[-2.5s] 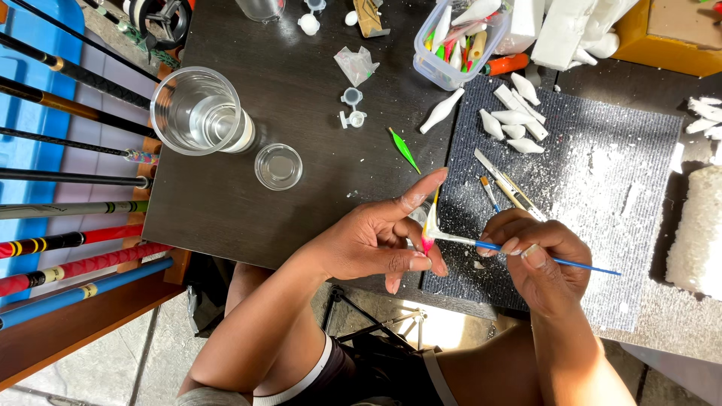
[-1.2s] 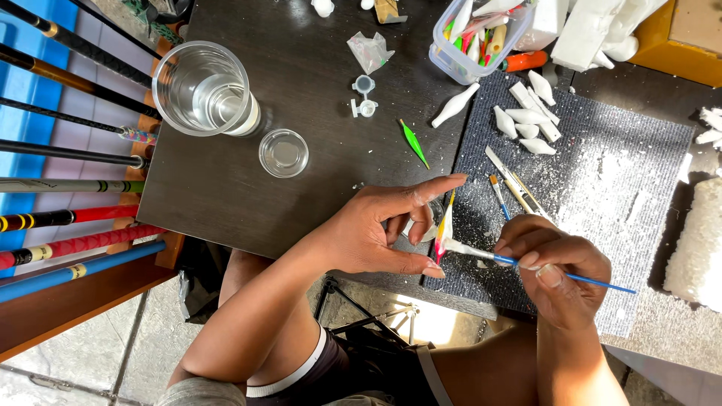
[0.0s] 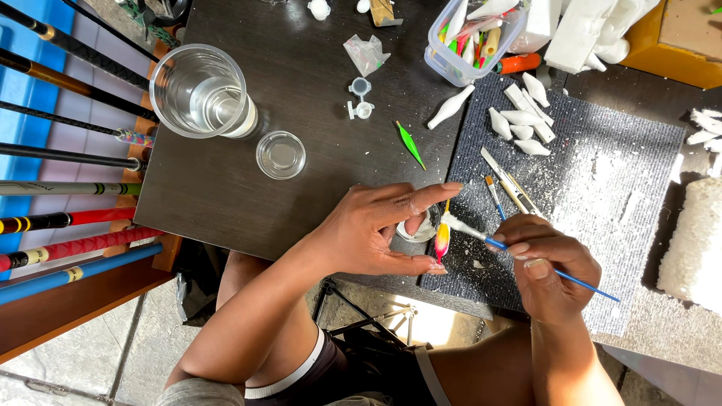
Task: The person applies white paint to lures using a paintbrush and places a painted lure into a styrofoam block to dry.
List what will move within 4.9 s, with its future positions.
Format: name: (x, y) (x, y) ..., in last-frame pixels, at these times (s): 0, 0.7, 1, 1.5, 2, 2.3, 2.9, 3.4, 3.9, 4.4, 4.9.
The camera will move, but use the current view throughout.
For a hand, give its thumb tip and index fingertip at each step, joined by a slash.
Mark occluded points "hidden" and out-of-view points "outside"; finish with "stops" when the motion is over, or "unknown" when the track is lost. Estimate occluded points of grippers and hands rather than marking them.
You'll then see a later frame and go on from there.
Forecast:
yellow, pink and white lure: (443, 235) (440, 232) (440, 233) (440, 233) (443, 234) (440, 232) (439, 232) (440, 231) (440, 230) (441, 231) (437, 251)
blue paintbrush with white bristles: (528, 257) (534, 262) (534, 266) (539, 276) (533, 260) (533, 268) (535, 272) (533, 268) (530, 274) (535, 273) (552, 253)
left hand: (441, 263)/(451, 189) (441, 255)/(446, 187) (443, 258)/(447, 187) (442, 262)/(444, 186) (441, 251)/(452, 192) (439, 250)/(450, 193) (432, 248)/(452, 189) (435, 250)/(453, 192) (433, 250)/(452, 190) (439, 252)/(450, 190) (433, 290)/(452, 199)
right hand: (530, 264)/(521, 256) (533, 262)/(525, 257) (534, 267)/(525, 261) (542, 274)/(526, 270) (536, 261)/(528, 256) (533, 266)/(522, 261) (530, 271)/(515, 267) (534, 267)/(521, 264) (518, 269)/(506, 266) (526, 267)/(515, 265) (565, 257)/(551, 251)

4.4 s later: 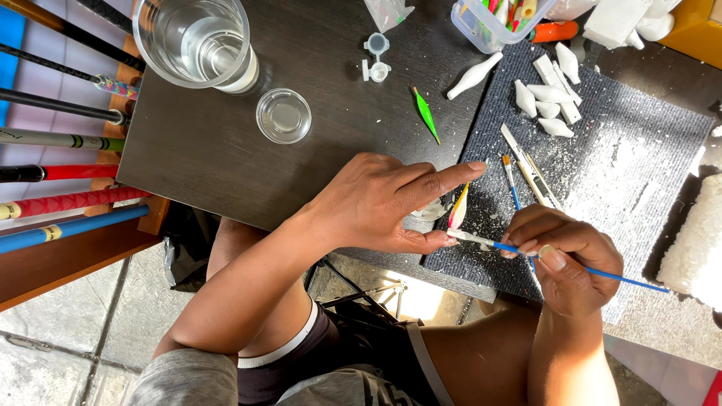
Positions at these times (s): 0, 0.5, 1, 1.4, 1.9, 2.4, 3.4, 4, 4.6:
yellow, pink and white lure: (458, 211) (459, 233) (422, 214) (485, 250) (505, 265) (502, 256) (509, 275) (503, 270) (474, 230)
blue paintbrush with white bristles: (554, 261) (576, 242) (536, 239) (612, 243) (665, 244) (662, 232) (585, 205) (569, 204) (601, 254)
left hand: (451, 232)/(475, 167) (450, 273)/(481, 177) (394, 268)/(461, 158) (472, 294)/(504, 200) (492, 284)/(529, 229) (489, 274)/(528, 222) (489, 289)/(529, 241) (482, 283)/(521, 237) (462, 257)/(496, 185)
right hand: (545, 254)/(532, 251) (591, 247)/(576, 239) (572, 254)/(538, 242) (624, 310)/(603, 269) (672, 296)/(637, 251) (673, 285)/(643, 226) (530, 256)/(576, 210) (519, 251)/(557, 207) (608, 276)/(589, 240)

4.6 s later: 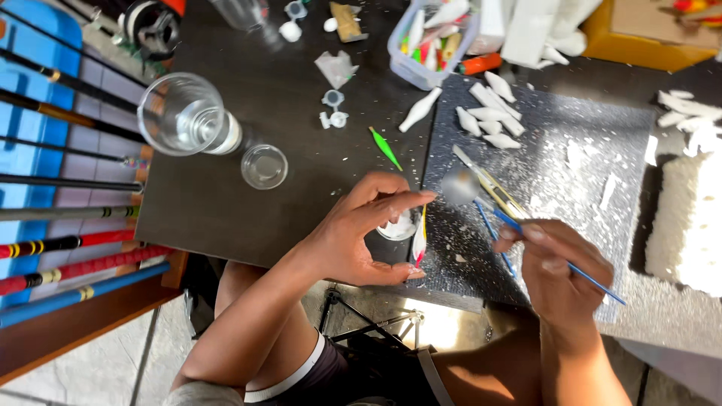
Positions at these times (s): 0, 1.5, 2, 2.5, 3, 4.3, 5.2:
yellow, pink and white lure: (420, 238) (406, 243) (404, 244) (405, 241) (405, 244) (410, 245) (408, 235)
blue paintbrush with white bristles: (541, 245) (507, 266) (500, 279) (515, 275) (508, 281) (518, 256) (511, 251)
left hand: (418, 264)/(428, 196) (406, 276)/(418, 196) (407, 278)/(417, 197) (407, 275)/(415, 196) (406, 274)/(413, 200) (411, 266)/(419, 204) (405, 257)/(417, 198)
right hand: (549, 264)/(530, 234) (517, 278)/(507, 276) (510, 291)/(492, 296) (534, 284)/(511, 287) (533, 291)/(503, 297) (529, 269)/(514, 259) (522, 264)/(503, 261)

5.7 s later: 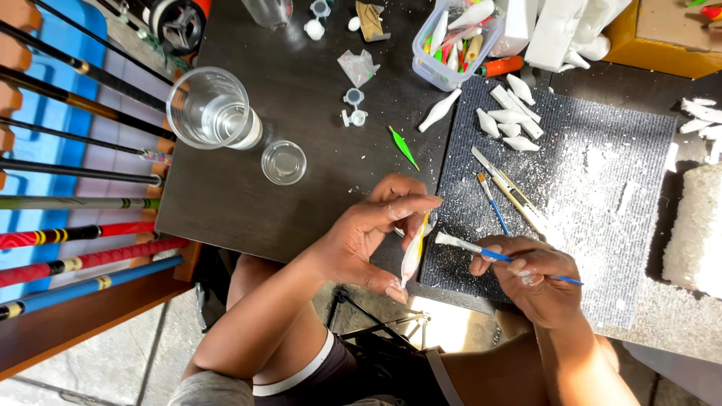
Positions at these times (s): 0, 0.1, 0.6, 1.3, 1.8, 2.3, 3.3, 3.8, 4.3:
blue paintbrush with white bristles: (508, 261) (500, 261) (498, 273) (492, 284) (491, 275) (501, 268) (505, 276) (496, 265) (508, 268)
left hand: (398, 292)/(436, 206) (396, 299)/(433, 205) (396, 299)/(416, 201) (396, 300)/(422, 203) (395, 303)/(425, 209) (399, 301)/(432, 212) (401, 307)/(434, 217) (385, 301)/(428, 208) (405, 289)/(434, 212)
right hand: (524, 279)/(513, 271) (519, 279)/(506, 270) (517, 284)/(497, 280) (511, 294)/(490, 295) (506, 288)/(484, 284) (513, 280)/(491, 277) (524, 288)/(506, 287) (514, 283)/(497, 273) (526, 285)/(503, 275)

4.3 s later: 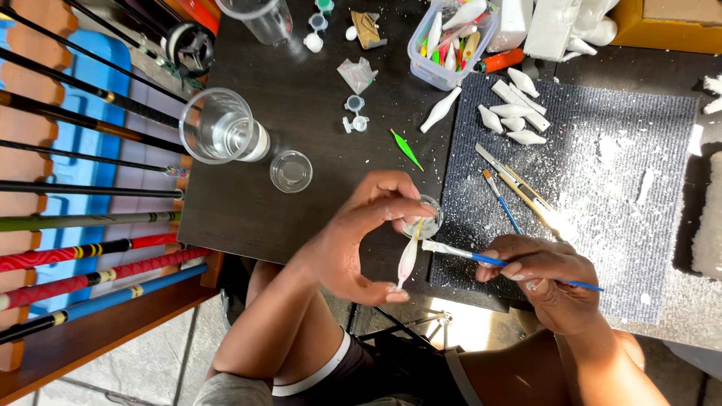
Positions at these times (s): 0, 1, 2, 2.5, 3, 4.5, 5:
yellow, pink and white lure: (407, 258) (405, 251) (409, 252) (411, 252) (412, 246) (468, 276) (468, 273)
blue paintbrush with white bristles: (511, 266) (505, 275) (485, 275) (479, 285) (476, 287) (511, 229) (511, 228)
left hand: (405, 291)/(430, 214) (398, 279)/(412, 215) (404, 260)/(411, 208) (409, 257)/(405, 216) (409, 258)/(405, 214) (470, 291)/(481, 245) (467, 288)/(476, 241)
right hand: (530, 283)/(507, 273) (519, 284)/(503, 284) (483, 285)/(471, 282) (477, 294)/(465, 287) (474, 295)/(461, 290) (488, 255)/(513, 242) (481, 252)/(510, 239)

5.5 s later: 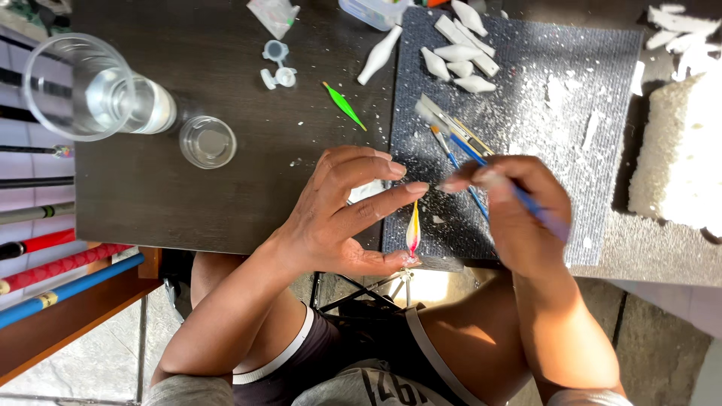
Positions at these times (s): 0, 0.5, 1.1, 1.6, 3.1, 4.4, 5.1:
yellow, pink and white lure: (413, 230) (395, 211) (390, 215) (390, 213) (396, 211) (398, 217) (398, 219)
blue paintbrush with white bristles: (496, 173) (539, 196) (519, 188) (533, 196) (539, 229) (528, 205) (521, 200)
left hand: (420, 248)/(417, 190) (401, 233)/(395, 168) (397, 240)/(393, 172) (396, 234)/(391, 169) (403, 227)/(395, 164) (403, 237)/(400, 174) (403, 240)/(401, 175)
right hand: (489, 181)/(483, 175) (560, 199)/(547, 193) (548, 182)/(527, 182) (562, 194)/(559, 189) (546, 223)/(523, 227) (555, 206)/(535, 202) (539, 202)/(520, 198)

